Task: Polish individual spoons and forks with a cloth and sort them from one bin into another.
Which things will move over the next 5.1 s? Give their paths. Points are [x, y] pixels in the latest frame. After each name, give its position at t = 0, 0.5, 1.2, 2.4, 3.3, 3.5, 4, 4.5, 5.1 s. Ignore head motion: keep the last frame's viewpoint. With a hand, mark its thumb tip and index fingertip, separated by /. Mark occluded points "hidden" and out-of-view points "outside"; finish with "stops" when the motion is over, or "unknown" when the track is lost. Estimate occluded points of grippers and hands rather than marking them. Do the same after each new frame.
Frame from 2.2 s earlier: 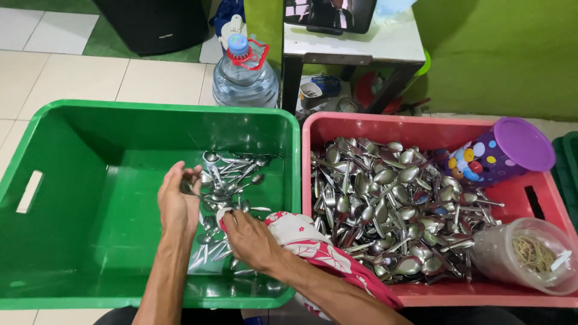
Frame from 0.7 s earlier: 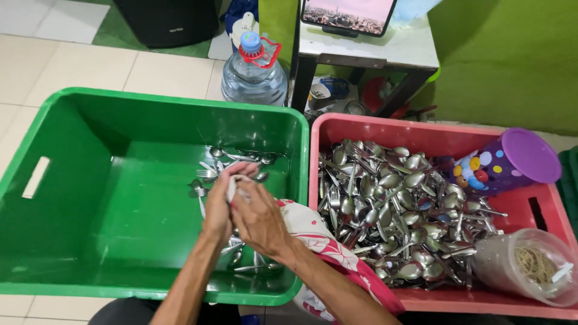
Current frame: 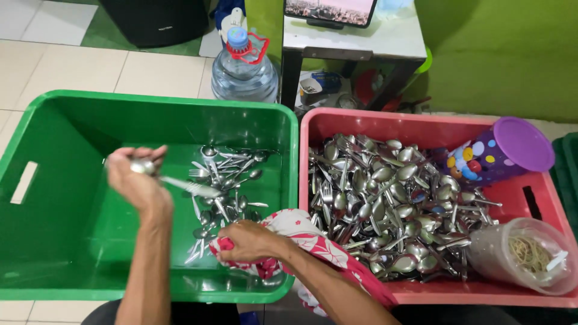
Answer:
red and white floral cloth: [307, 242] [307, 241] [304, 243] [311, 235] [311, 235] [283, 235] [272, 232] [280, 241] [275, 241]
left hand: [120, 151]/[133, 146] [224, 168]/[224, 164] [217, 181]/[214, 174] [231, 193]/[242, 183] [234, 192]/[242, 189] [238, 194]/[246, 191] [234, 180]/[241, 180] [241, 186]/[252, 188] [249, 182]/[250, 165]
right hand: [222, 256]/[234, 251] [232, 269]/[242, 260] [234, 267]/[245, 261] [245, 185]/[244, 178] [243, 182]/[239, 172] [262, 168]/[257, 164] [263, 169]/[255, 168] [238, 189]/[250, 193] [247, 185]/[244, 183]

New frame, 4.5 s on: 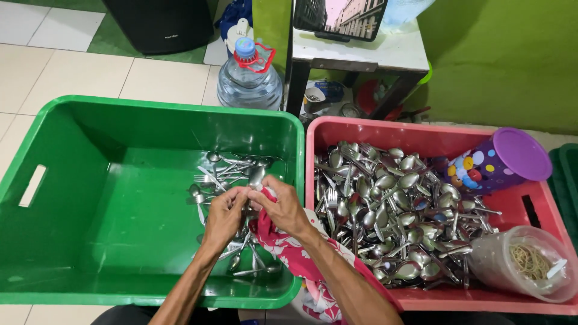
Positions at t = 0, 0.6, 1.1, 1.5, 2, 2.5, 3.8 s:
red and white floral cloth: [284, 246] [280, 245] [289, 249] [293, 247] [279, 250] [278, 241] [285, 208]
steel spoon: [254, 183] [255, 180] [273, 169] [281, 164] [251, 189] [193, 180] hidden
left hand: [246, 192]/[257, 194] [254, 188]/[255, 171] [274, 218]/[271, 209] [282, 220]/[272, 232] [243, 173]/[265, 177] [183, 156]/[206, 157] [250, 198]/[247, 188]
right hand: [243, 195]/[255, 198] [252, 191]/[250, 188] [268, 177]/[266, 181] [269, 169]/[272, 182] [237, 208]/[243, 214] [258, 184]/[253, 184] [285, 185]/[282, 191]

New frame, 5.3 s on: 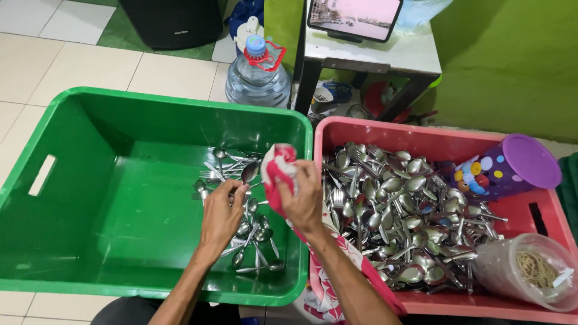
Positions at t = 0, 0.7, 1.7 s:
red and white floral cloth: [294, 203] [287, 213] [311, 239]
left hand: [245, 187]/[249, 190] [266, 197]/[265, 211] [231, 174]/[244, 172]
right hand: [278, 175]/[283, 169] [260, 177]/[265, 184] [242, 213]/[246, 201]

